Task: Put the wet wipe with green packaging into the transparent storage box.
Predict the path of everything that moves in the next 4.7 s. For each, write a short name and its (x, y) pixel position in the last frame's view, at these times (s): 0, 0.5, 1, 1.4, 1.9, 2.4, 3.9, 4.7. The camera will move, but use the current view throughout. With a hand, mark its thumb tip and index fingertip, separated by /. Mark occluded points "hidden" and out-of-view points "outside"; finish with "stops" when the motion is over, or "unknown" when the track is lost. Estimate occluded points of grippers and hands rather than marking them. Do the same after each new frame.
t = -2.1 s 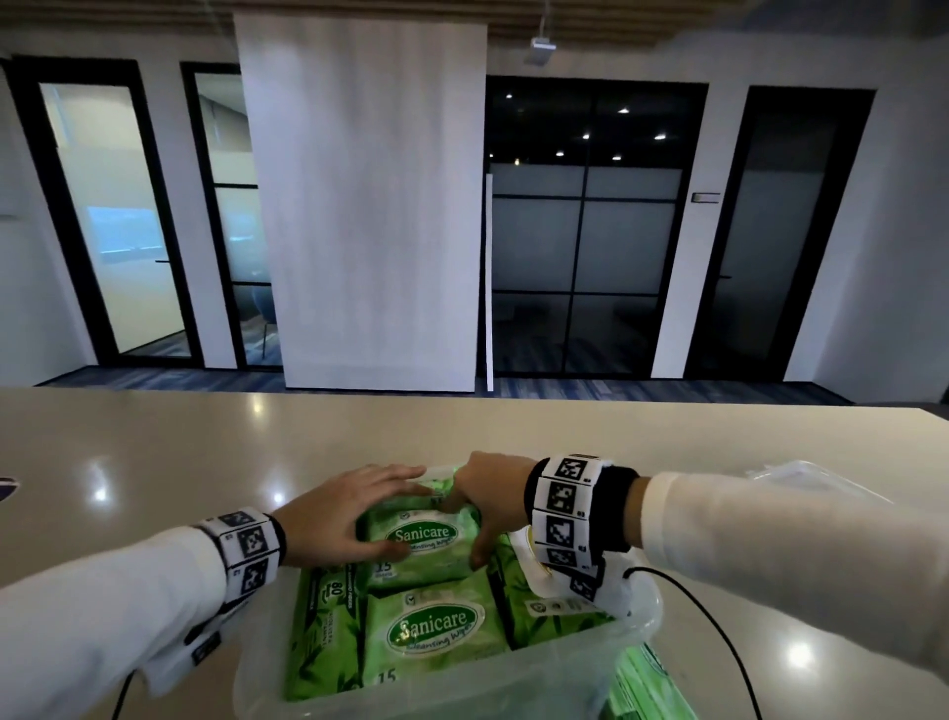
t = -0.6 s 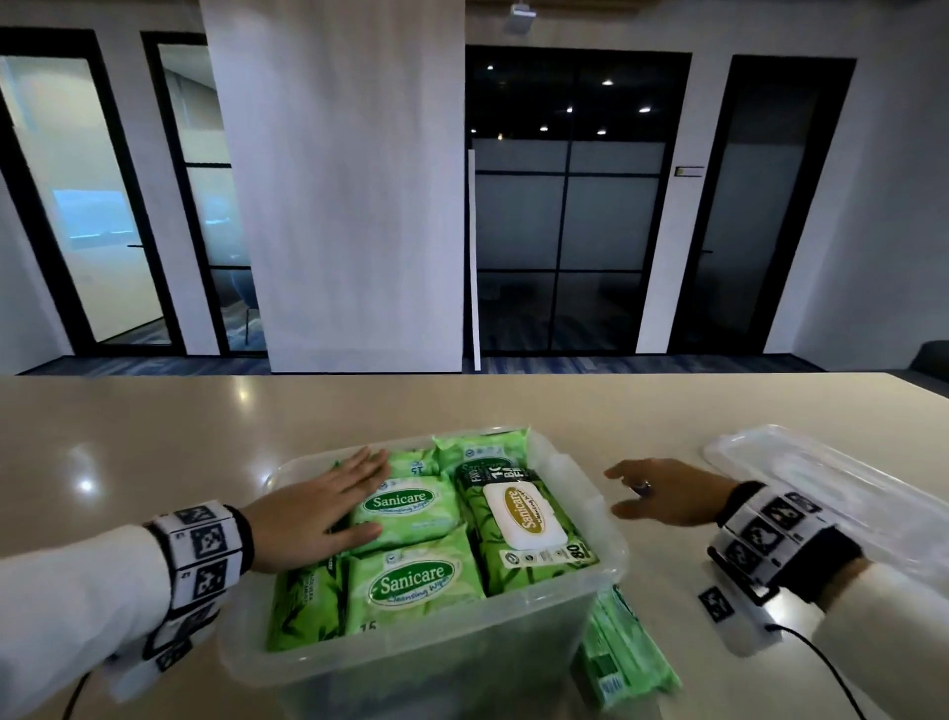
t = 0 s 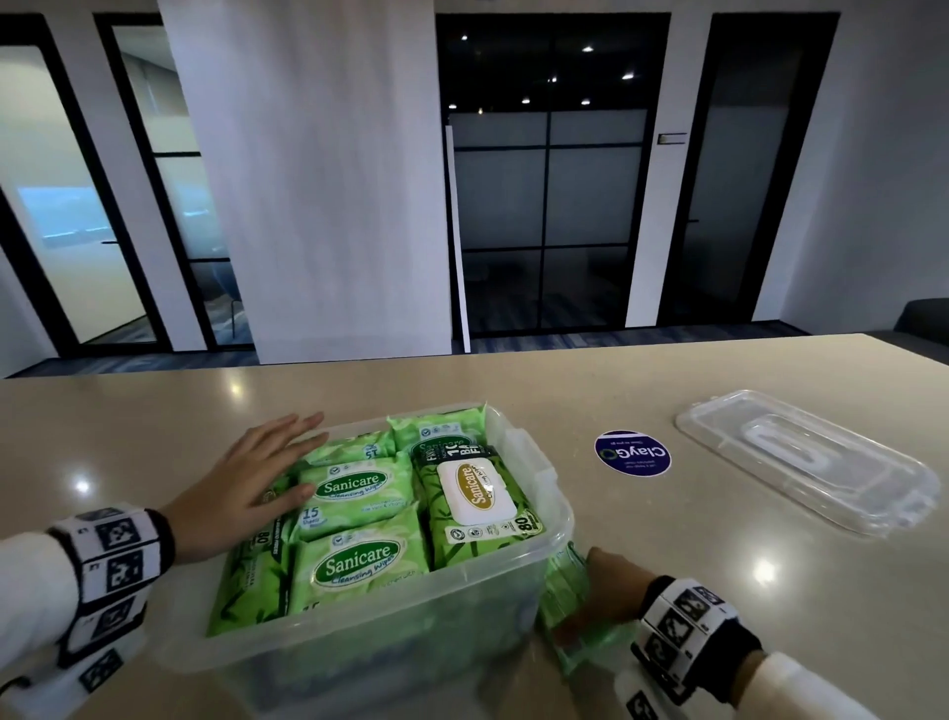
light green Sanicare wipes pack: (575, 609) (612, 432) (369, 505) (310, 561) (330, 567) (346, 564) stops
left hand: (316, 495)/(338, 442) (327, 507)/(346, 449) (309, 483)/(347, 452) (310, 471)/(340, 464) (313, 571)/(353, 474) (308, 577)/(325, 456) (317, 571)/(341, 464) (318, 567)/(338, 458)
right hand: (555, 629)/(583, 571) (619, 440)/(621, 426) (424, 499)/(376, 464) (362, 586)/(326, 528) (381, 623)/(330, 547) (383, 644)/(389, 581) (380, 458)/(396, 409) (375, 443)/(389, 424)

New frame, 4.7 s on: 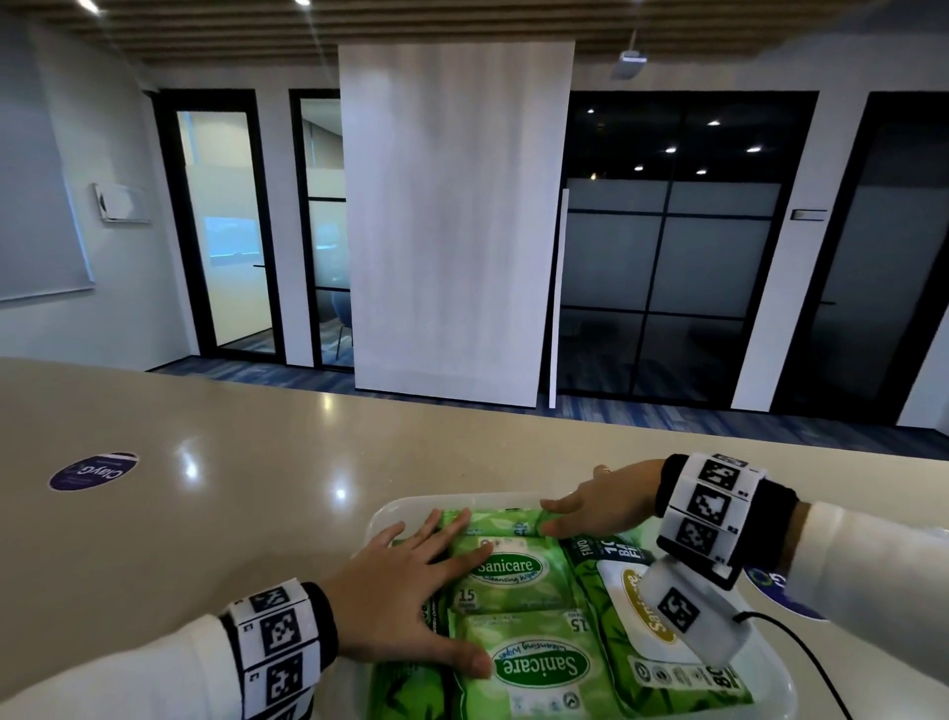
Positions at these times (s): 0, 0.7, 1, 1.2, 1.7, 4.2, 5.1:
light green Sanicare wipes pack: hidden hidden hidden hidden hidden (707, 659) (758, 495)
left hand: (479, 661)/(500, 536) (475, 668)/(492, 544) (469, 660)/(488, 542) (472, 650)/(493, 563) (468, 575)/(488, 541) (459, 533)/(463, 530) (470, 544)/(480, 536)
right hand: (540, 528)/(543, 503) (580, 538)/(563, 514) (734, 573)/(730, 554) (777, 645)/(795, 598) outside (702, 676)/(662, 626) (758, 515)/(741, 474)

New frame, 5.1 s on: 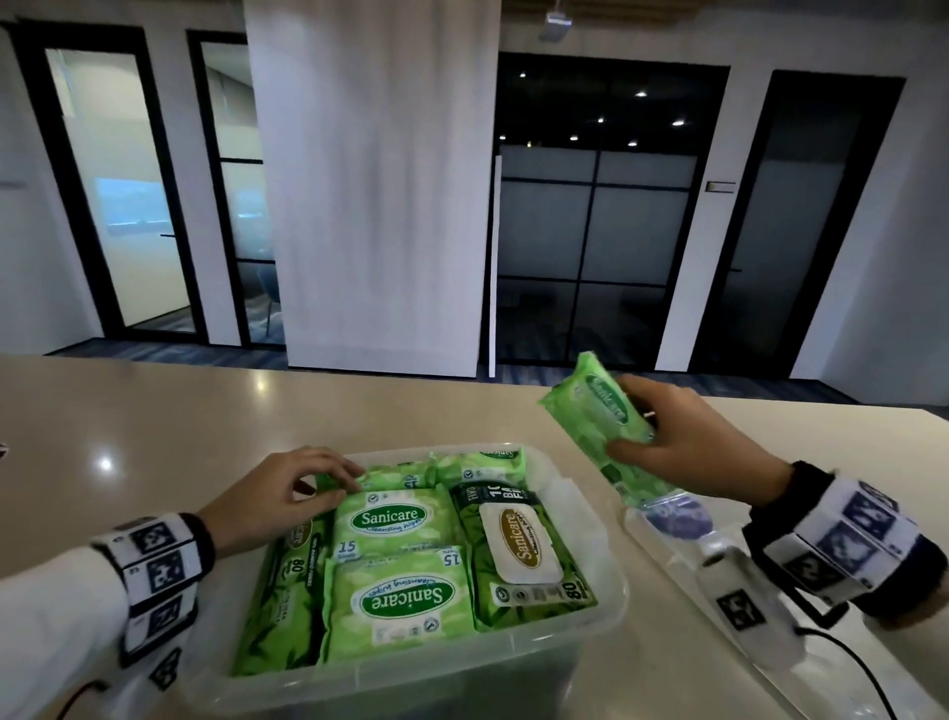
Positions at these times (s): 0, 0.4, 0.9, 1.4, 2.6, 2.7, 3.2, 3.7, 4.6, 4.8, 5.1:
light green Sanicare wipes pack: (608, 428) (437, 458) (410, 528) (398, 513) (492, 513) stops
transparent storage box: (412, 597) (412, 597) (412, 597) (412, 597) (412, 597) (412, 597) (416, 590) (509, 598) (505, 619) stops
transparent box lid: (764, 609) (764, 609) (764, 609) (764, 609) (764, 609) (764, 609) (764, 609) (764, 609) (798, 590) (804, 595) (731, 533)
left hand: (345, 496)/(362, 489) (341, 475)/(349, 485) (353, 536)/(374, 461) (358, 556)/(395, 480) (352, 552)/(376, 476) (328, 540)/(341, 462) (273, 524)/(285, 458) (363, 518)/(393, 462) (386, 470)/(379, 462) stops
right hand: (608, 446)/(596, 411) (455, 492)/(417, 434) (446, 547)/(430, 484) (435, 541)/(433, 483) (457, 495)/(440, 467) (509, 489)/(501, 442) (583, 557)/(576, 489) (660, 609)/(662, 520) (712, 601)/(736, 561) (713, 591)/(744, 568) (727, 581)/(758, 540)

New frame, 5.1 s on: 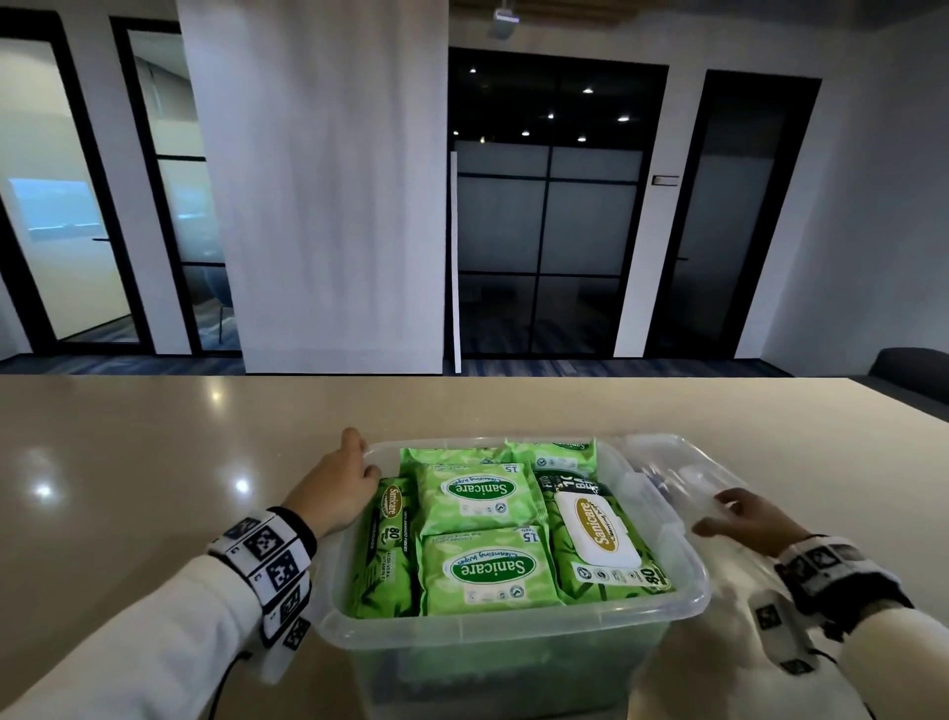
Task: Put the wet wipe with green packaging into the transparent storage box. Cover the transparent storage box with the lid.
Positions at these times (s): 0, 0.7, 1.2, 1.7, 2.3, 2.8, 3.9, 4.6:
transparent box lid: (694, 487) (536, 485) (515, 487) (530, 495) (538, 464) (499, 500) (507, 511) (505, 529)
left hand: (377, 462)/(370, 453) (382, 415)/(377, 448) (398, 453)/(374, 437) (396, 450)/(387, 415) (409, 454)/(382, 389) (369, 455)/(361, 413) (374, 455)/(361, 419) (374, 460)/(351, 533)
right hand: (691, 533)/(715, 498) (587, 582)/(542, 479) (636, 478)/(627, 423) (674, 488)/(653, 440) (706, 492)/(679, 419) (650, 499)/(636, 432) (618, 495)/(615, 497) (621, 492)/(624, 508)

